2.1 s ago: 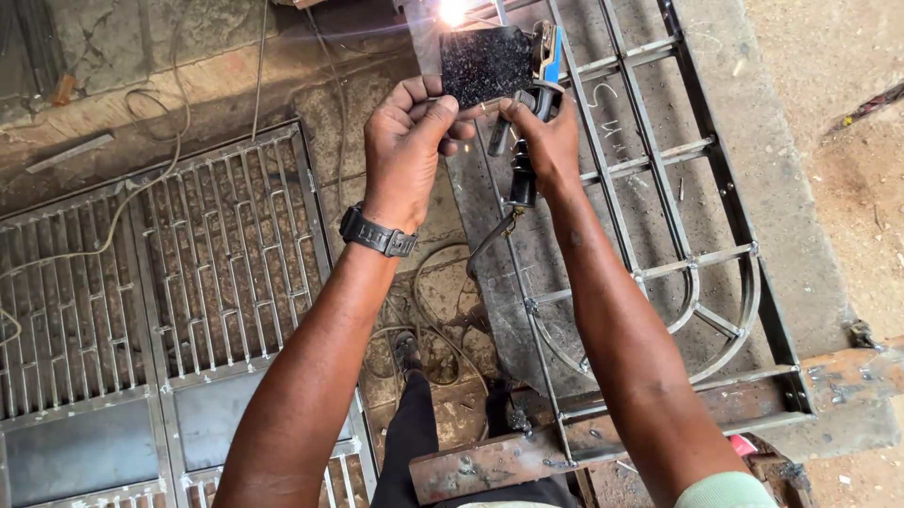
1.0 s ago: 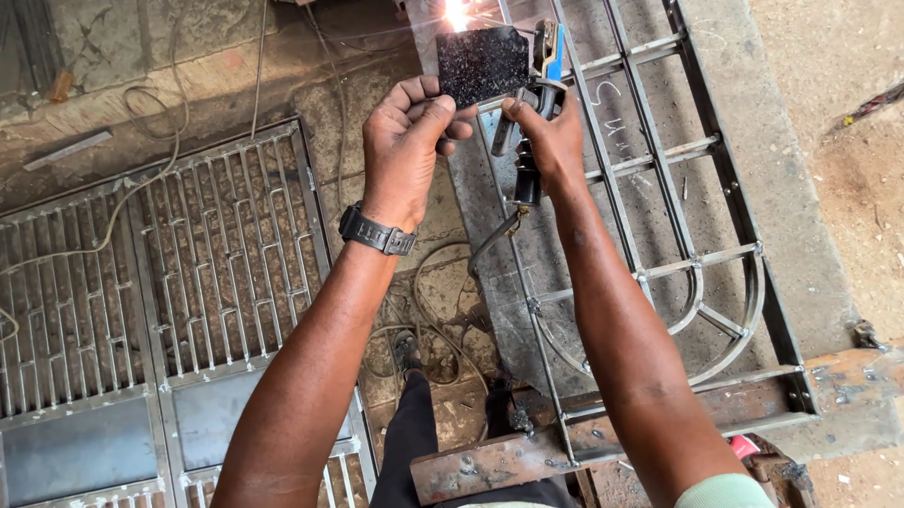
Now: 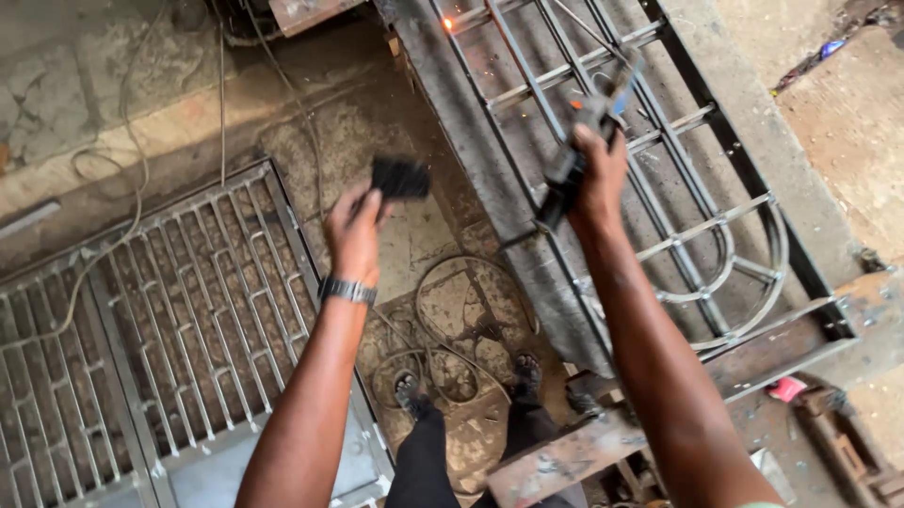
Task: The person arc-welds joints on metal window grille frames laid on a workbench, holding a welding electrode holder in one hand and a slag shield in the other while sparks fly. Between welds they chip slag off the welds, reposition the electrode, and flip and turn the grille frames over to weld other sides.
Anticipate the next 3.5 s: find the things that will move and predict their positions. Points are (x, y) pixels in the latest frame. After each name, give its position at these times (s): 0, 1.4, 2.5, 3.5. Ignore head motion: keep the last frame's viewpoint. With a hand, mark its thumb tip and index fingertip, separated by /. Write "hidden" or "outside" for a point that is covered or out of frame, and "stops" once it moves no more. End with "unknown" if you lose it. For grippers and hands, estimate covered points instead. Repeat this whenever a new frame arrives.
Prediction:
dark welding glass shield: (400, 178) (277, 217) hidden hidden
blue and black electrode holder: (588, 138) (522, 487) hidden hidden
left hand: (374, 198)/(370, 187) (282, 198)/(288, 196) (385, 21)/(391, 19) outside
right hand: (585, 131)/(589, 115) outside/(548, 481) (380, 332)/(386, 332) (502, 280)/(520, 299)

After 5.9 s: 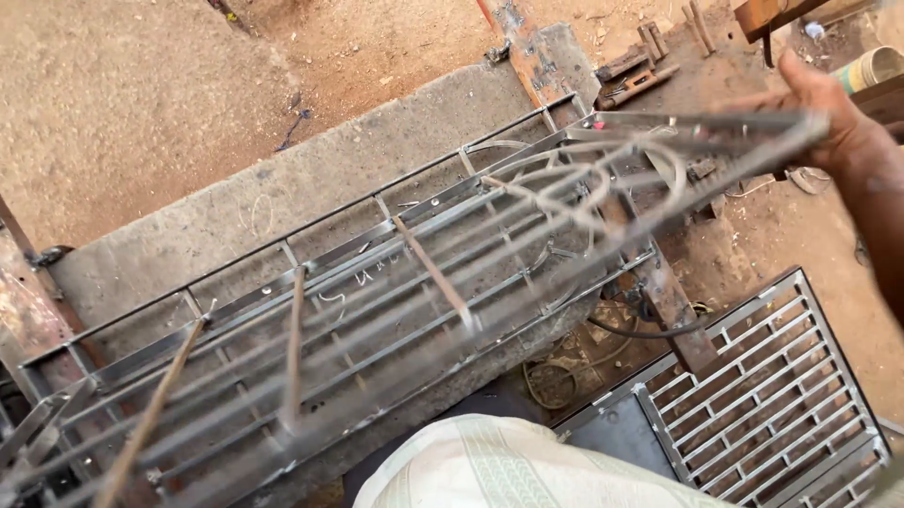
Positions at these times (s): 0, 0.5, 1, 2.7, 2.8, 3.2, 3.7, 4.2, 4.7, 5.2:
dark welding glass shield: hidden hidden hidden hidden hidden hidden (29, 444) (232, 344) (255, 327) (325, 210)
blue and black electrode holder: hidden hidden hidden hidden hidden (663, 288) (815, 365) (704, 319) (658, 268) (610, 204)
metal grille frame with arch: (388, 303) (359, 306) (351, 289) hidden (312, 274) stops
right hand: (785, 49)/(724, 107) (639, 174)/(656, 180) (630, 156)/(644, 165) (682, 294)/(680, 310) (670, 288)/(664, 303) (681, 275)/(674, 279) (746, 367)/(769, 352) (673, 353)/(702, 304) (629, 282)/(638, 247) (553, 235)/(605, 209)

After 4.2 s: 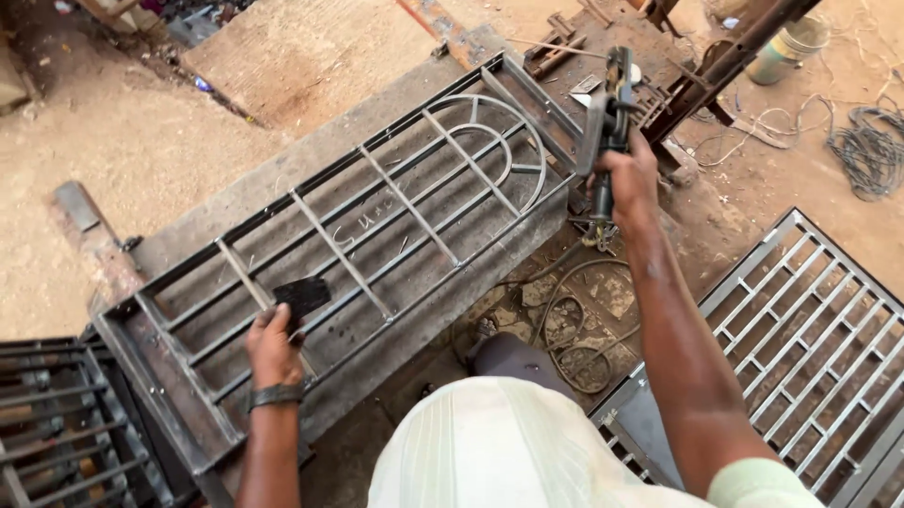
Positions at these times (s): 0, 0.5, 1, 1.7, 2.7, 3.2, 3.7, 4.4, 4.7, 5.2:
dark welding glass shield: (301, 295) (315, 266) (351, 165) (437, 50) (475, 67) (473, 70) (473, 72) (474, 76) (434, 73) (423, 106)
blue and black electrode holder: (612, 130) (569, 112) (536, 104) (517, 110) (520, 110) (520, 110) (521, 110) (522, 117) (537, 113) (600, 178)
left hand: (281, 310)/(278, 310) (321, 285)/(310, 283) (352, 185)/(346, 183) (418, 81)/(414, 70) (451, 89)/(451, 75) (450, 92)/(449, 79) (451, 93)/(450, 80) (452, 96)/(451, 86) (421, 98)/(416, 88) (416, 126)/(410, 124)
right hand: (601, 161)/(611, 126) (546, 120)/(557, 114) (502, 134)/(539, 116) (483, 141)/(541, 111) (485, 144)/(531, 108) (483, 145)/(529, 110) (485, 144)/(526, 110) (488, 150)/(534, 117) (499, 142)/(539, 121) (555, 198)/(594, 187)

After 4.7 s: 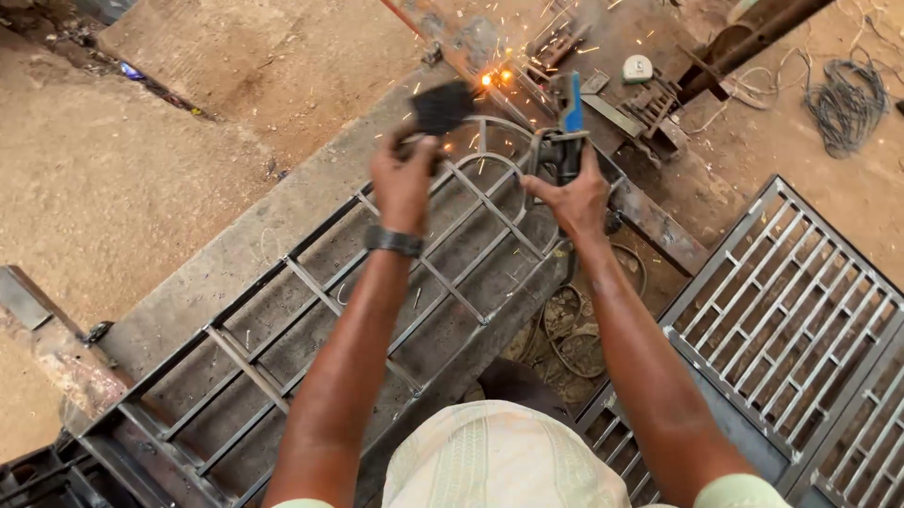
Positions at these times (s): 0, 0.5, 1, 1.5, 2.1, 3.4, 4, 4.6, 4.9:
dark welding glass shield: (442, 107) (426, 139) (505, 139) (627, 209) (617, 208) (550, 170) (482, 127) (557, 163) (552, 161)
blue and black electrode holder: (568, 141) (648, 227) (645, 264) (638, 269) (635, 268) (636, 261) (580, 195) stops
left hand: (430, 142)/(419, 125) (420, 167)/(411, 161) (494, 169)/(484, 158) (591, 223)/(592, 207) (584, 223)/(583, 208) (529, 194)/(523, 176) (464, 163)/(453, 146) (524, 185)/(524, 163) (521, 184)/(519, 161)
right hand: (525, 182)/(567, 145) (598, 253)/(637, 231) (592, 291)/(640, 262) (589, 295)/(631, 265) (585, 296)/(628, 268) (582, 285)/(624, 258) (539, 239)/(597, 190) stops

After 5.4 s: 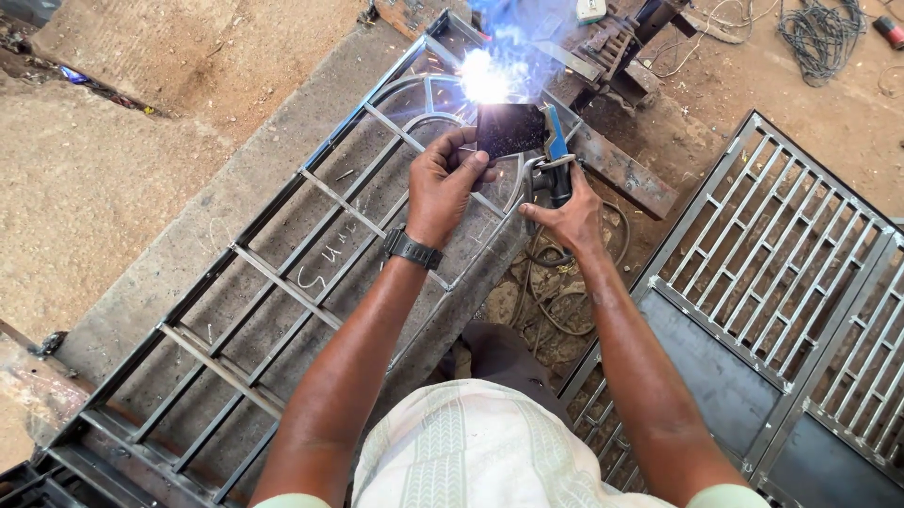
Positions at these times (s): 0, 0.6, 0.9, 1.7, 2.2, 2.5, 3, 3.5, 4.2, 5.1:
dark welding glass shield: (511, 128) (508, 130) (509, 130) (507, 131) (507, 131) (506, 131) (399, 90) (510, 128) (503, 129) (462, 112)
left hand: (481, 155)/(478, 133) (480, 156)/(478, 135) (481, 156)/(478, 134) (482, 157)/(477, 137) (481, 155)/(476, 135) (480, 154)/(475, 134) (396, 123)/(383, 113) (476, 151)/(473, 133) (475, 153)/(472, 135) (443, 142)/(436, 126)

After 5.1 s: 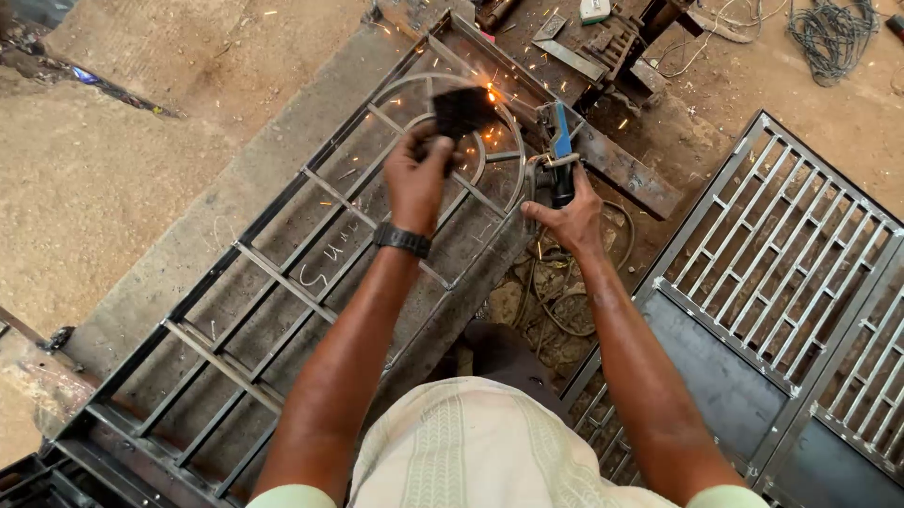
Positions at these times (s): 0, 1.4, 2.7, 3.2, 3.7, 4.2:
dark welding glass shield: (463, 110) (484, 141) (406, 115) (466, 136) (475, 142) (474, 144)
blue and black electrode holder: (559, 162) (537, 176) (538, 174) (529, 173) stops
left hand: (445, 140)/(438, 124) (459, 164)/(456, 150) (403, 147)/(397, 142) (437, 160)/(435, 150) (451, 166)/(450, 156) (449, 166)/(449, 157)
right hand: (522, 204)/(567, 161) (512, 225)/(548, 172) (506, 227)/(549, 171) (500, 227)/(550, 170) (502, 227)/(543, 174) (501, 229)/(543, 173)

